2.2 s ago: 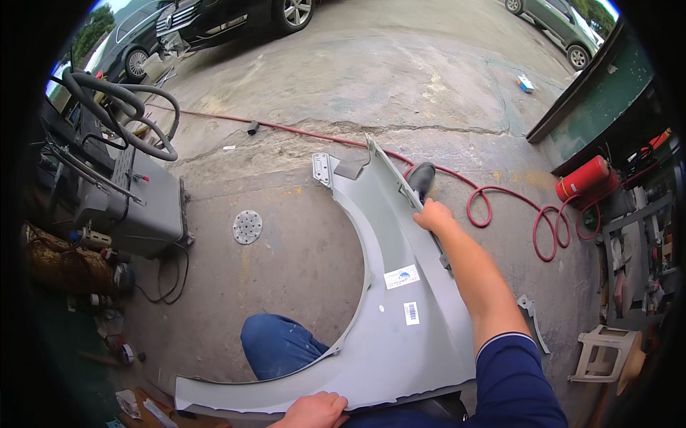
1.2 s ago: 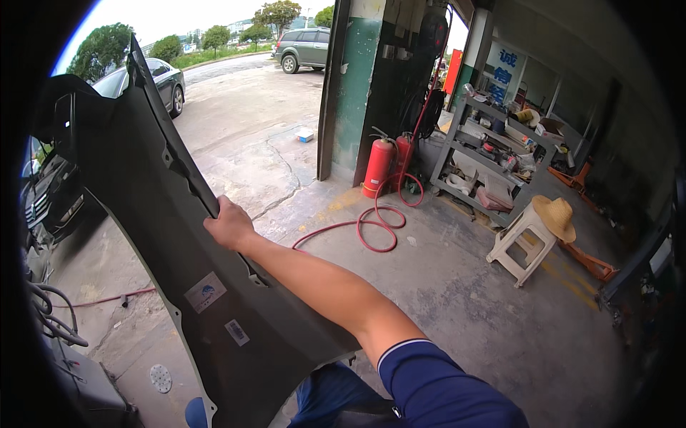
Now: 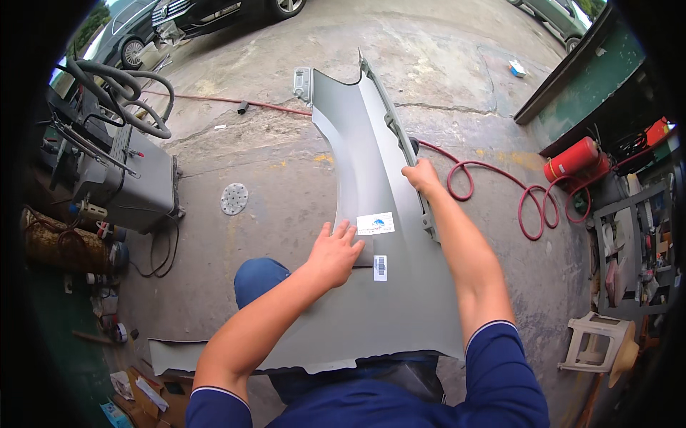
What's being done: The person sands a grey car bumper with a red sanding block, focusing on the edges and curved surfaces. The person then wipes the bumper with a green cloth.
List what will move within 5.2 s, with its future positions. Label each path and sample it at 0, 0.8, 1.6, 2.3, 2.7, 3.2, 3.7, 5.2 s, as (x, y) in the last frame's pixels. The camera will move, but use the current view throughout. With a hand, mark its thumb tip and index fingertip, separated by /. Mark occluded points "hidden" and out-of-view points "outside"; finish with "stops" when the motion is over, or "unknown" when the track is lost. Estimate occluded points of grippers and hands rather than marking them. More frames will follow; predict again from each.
grey car fender panel: (377, 273) (381, 280) (387, 278) (354, 296) (344, 298) (313, 307) (299, 312) (306, 312)
red and grey sanding pad: (361, 254) (338, 294) (327, 325) (365, 345) (279, 368) (277, 360) (291, 351) (216, 370)
left hand: (346, 258)/(357, 241) (316, 294)/(320, 286) (299, 326)/(302, 319) (127, 341)/(103, 313) (122, 330)/(131, 300) (132, 336)/(152, 306) (145, 318)/(161, 322) (184, 363)/(184, 362)
right hand: (405, 172)/(410, 171) (397, 191)/(404, 189) (394, 175)/(409, 163) (365, 358)/(358, 353) (274, 376)/(246, 369) (259, 375)/(240, 363) (263, 377)/(243, 370) (242, 377)/(217, 349)

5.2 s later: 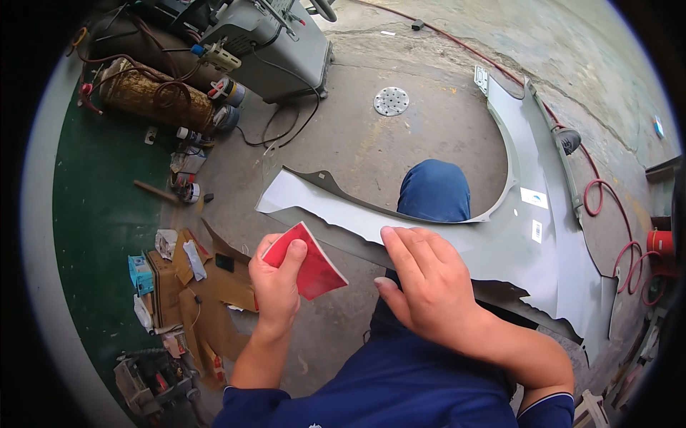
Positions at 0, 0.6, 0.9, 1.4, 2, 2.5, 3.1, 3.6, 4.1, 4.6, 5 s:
grey car fender panel: (525, 233) (525, 231) (519, 230) (514, 230) (517, 232) (517, 233) (507, 233) (501, 235) (492, 238) stops
red and grey sanding pad: (307, 262) (311, 256) (301, 250) (301, 254) (298, 246) (326, 271) (367, 282) (328, 272) (325, 261) (355, 272) (375, 295)
left hand: (301, 243)/(297, 241) (300, 226)/(290, 239) (288, 225)/(282, 227) (289, 230)/(282, 239) (284, 216)/(280, 232) (320, 243)/(313, 251) (367, 255)/(364, 254) (315, 241)/(313, 247) (316, 235)/(316, 233) (350, 249)/(347, 244) (368, 276)/(371, 280)
right hand: (384, 284)/(383, 237) (376, 263)/(382, 249) (377, 264)/(382, 251) (379, 267)/(383, 252) (377, 267)/(382, 254) (376, 268)/(380, 254) (371, 270)/(381, 256) (376, 279)/(385, 256) (374, 280)/(385, 252) (373, 280)/(382, 255) (381, 284)/(392, 239)

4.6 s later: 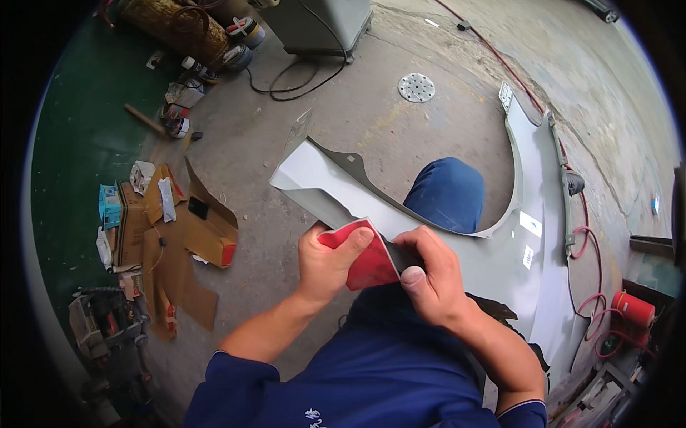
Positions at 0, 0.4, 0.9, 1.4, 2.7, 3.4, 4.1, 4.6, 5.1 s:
grey car fender panel: (517, 257) (518, 260) (516, 264) (511, 261) (529, 273) (526, 267) stops
red and grey sanding pad: (362, 255) (376, 283) (391, 281) (354, 241) (413, 278) (439, 297) (388, 258) (487, 324) (413, 273)
left hand: (364, 229)/(359, 221) (375, 261)/(373, 265) (256, 187)/(271, 157) (320, 159)/(306, 117) (326, 169)/(361, 151) (320, 164)/(360, 149) unknown
right hand: (393, 271)/(398, 243) (394, 275)/(419, 231) (402, 303)/(395, 276) (373, 266)/(364, 235) (404, 293)/(404, 272) (434, 309)/(432, 287) (379, 278)/(384, 255) (480, 334)/(482, 317) (406, 293)/(406, 271)

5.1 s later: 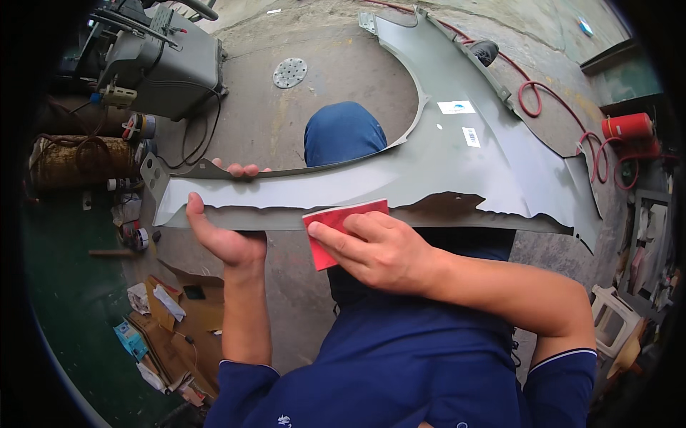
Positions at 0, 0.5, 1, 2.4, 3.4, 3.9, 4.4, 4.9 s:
red and grey sanding pad: (338, 231) (352, 229) (452, 229) (509, 232) (404, 225) (409, 221) (438, 224) (428, 213)
left hand: (192, 196)/(222, 161) (190, 186)/(219, 152) (188, 191)/(217, 157) (180, 194)/(211, 156) stops
right hand: (347, 253)/(326, 234) (359, 248)/(336, 227) (458, 244)/(446, 224) (508, 244)/(502, 229) (417, 239)/(402, 222) (422, 231)/(410, 214) (449, 233)/(437, 212) (439, 229)/(430, 206)

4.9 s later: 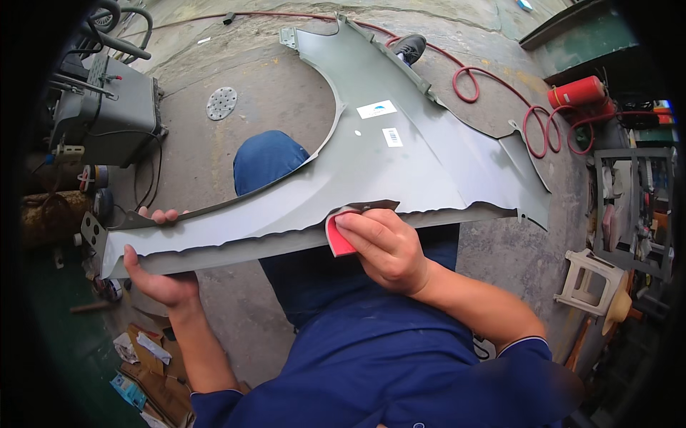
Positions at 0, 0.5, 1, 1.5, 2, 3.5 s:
red and grey sanding pad: (345, 230) (354, 233) (347, 229) (323, 237) (301, 244) (397, 228)
right hand: (362, 242)/(343, 224) (368, 243)/(353, 224) (359, 238)/(344, 218) (341, 248)/(322, 230) (318, 259)/(299, 243) (402, 251)/(391, 234)

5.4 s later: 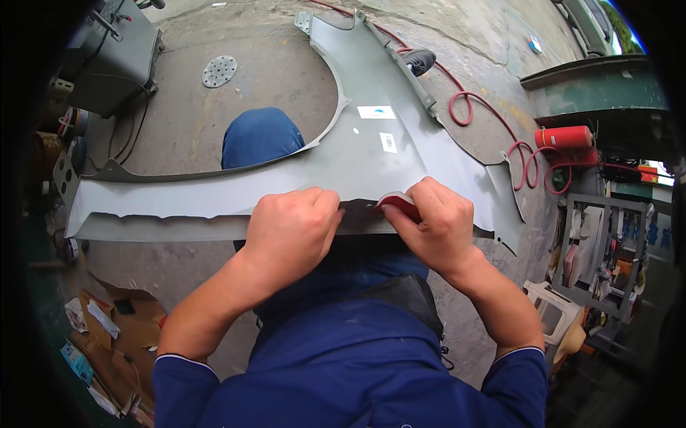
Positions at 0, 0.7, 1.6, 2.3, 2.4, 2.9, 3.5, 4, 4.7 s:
red and grey sanding pad: (399, 205) (377, 199) (349, 233) (336, 237) (340, 232) (376, 243) (393, 208) (388, 204) (381, 204)
left hand: (337, 213)/(323, 216) (333, 214)/(319, 217) (337, 275)/(343, 227) (321, 281)/(328, 233) (323, 274)/(333, 230) (352, 264)/(368, 230) (369, 205)/(362, 180) (366, 209)/(350, 201) (348, 214)/(339, 202)
right hand: (391, 205)/(415, 207) (377, 207)/(402, 199) (350, 230)/(331, 216) (340, 233)/(325, 223) (341, 232)/(327, 220) (376, 229)/(364, 225) (382, 212)/(400, 207) (377, 203)/(398, 202) (377, 209)/(397, 206)

